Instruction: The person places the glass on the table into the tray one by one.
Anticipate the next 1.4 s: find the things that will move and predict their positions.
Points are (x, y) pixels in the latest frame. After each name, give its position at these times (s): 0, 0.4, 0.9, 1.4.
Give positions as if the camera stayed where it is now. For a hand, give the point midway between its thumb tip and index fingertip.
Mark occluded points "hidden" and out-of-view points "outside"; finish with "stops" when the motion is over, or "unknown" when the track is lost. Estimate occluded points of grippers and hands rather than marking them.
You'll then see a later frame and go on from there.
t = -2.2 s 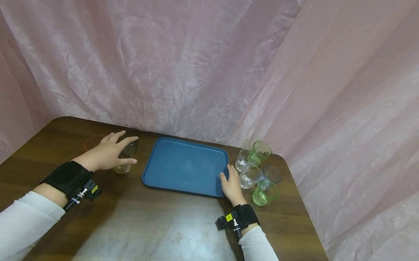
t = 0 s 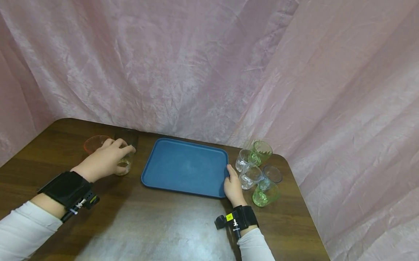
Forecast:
yellow glass: (122, 162) (129, 158) (145, 141) (153, 136)
left hand: (131, 160) (138, 158) (152, 144) (159, 138)

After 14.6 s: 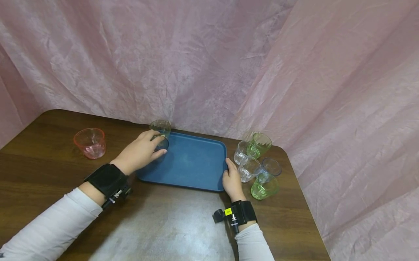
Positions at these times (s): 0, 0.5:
left hand: (163, 145) (145, 135)

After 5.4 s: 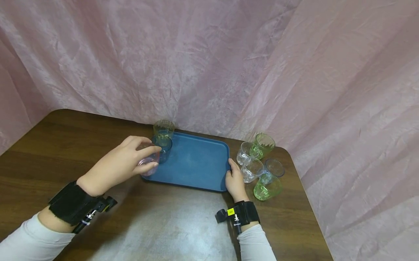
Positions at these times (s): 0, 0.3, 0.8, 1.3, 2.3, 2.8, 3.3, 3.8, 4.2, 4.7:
pink glass: (147, 162) (152, 161) (157, 162) stops
left hand: (157, 157) (162, 161) (166, 166) (166, 165) (166, 162) (166, 162) (165, 160) (141, 125) (139, 130) (147, 140)

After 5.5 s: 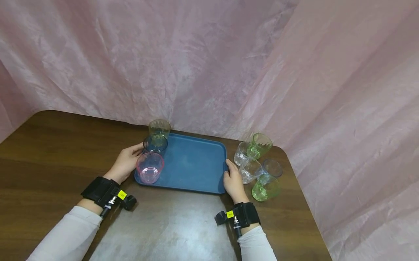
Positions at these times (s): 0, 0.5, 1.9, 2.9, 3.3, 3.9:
green glass: (265, 188) (265, 188) (264, 188) (264, 188) (265, 189) (258, 184)
right hand: (225, 165) (230, 156) (261, 178) (262, 179) (262, 179) (254, 177)

